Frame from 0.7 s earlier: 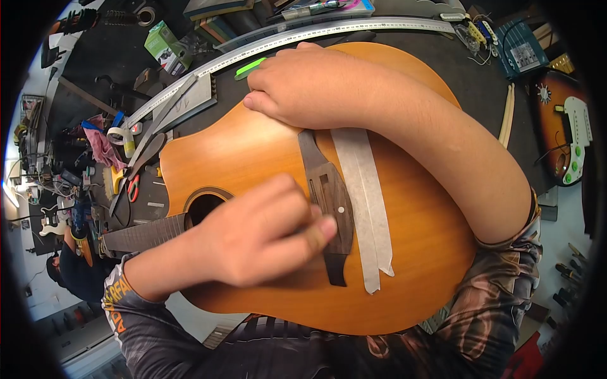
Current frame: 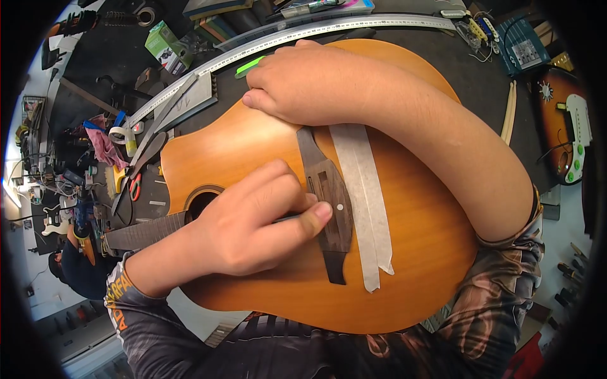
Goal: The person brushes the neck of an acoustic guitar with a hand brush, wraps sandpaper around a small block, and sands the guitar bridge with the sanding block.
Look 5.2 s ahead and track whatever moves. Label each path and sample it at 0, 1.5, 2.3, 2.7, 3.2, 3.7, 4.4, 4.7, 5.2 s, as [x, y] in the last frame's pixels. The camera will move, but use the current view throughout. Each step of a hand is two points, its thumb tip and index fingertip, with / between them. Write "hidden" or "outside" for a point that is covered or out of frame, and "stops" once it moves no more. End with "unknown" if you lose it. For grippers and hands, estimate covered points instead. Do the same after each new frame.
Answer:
small sandpaper-wrapped sanding block: [292, 216] [301, 245] [289, 203] [295, 226] [290, 203] hidden hidden hidden [296, 209]
left hand: [305, 212]/[314, 211] [322, 251]/[325, 246] [308, 211]/[317, 208] [314, 223]/[329, 224] [311, 205]/[318, 206] [310, 190]/[314, 192] [311, 184]/[310, 183] [319, 210]/[319, 211] [322, 215]/[320, 216]

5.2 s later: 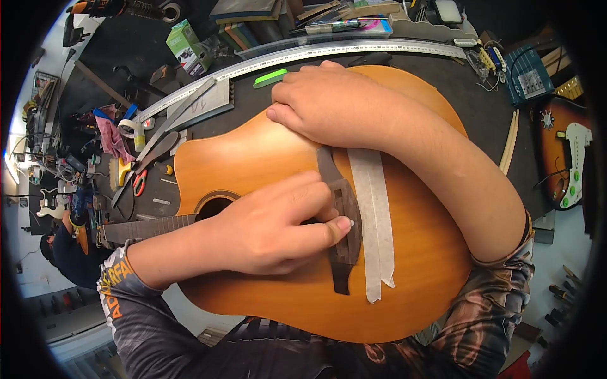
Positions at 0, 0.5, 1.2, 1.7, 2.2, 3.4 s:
small sandpaper-wrapped sanding block: [312, 221] [310, 221] [312, 231] [313, 239] hidden [308, 245]
left hand: [335, 229]/[334, 229] [329, 227]/[331, 228] [333, 232]/[341, 230] [331, 241]/[338, 237] [329, 240]/[340, 232] [324, 238]/[335, 243]

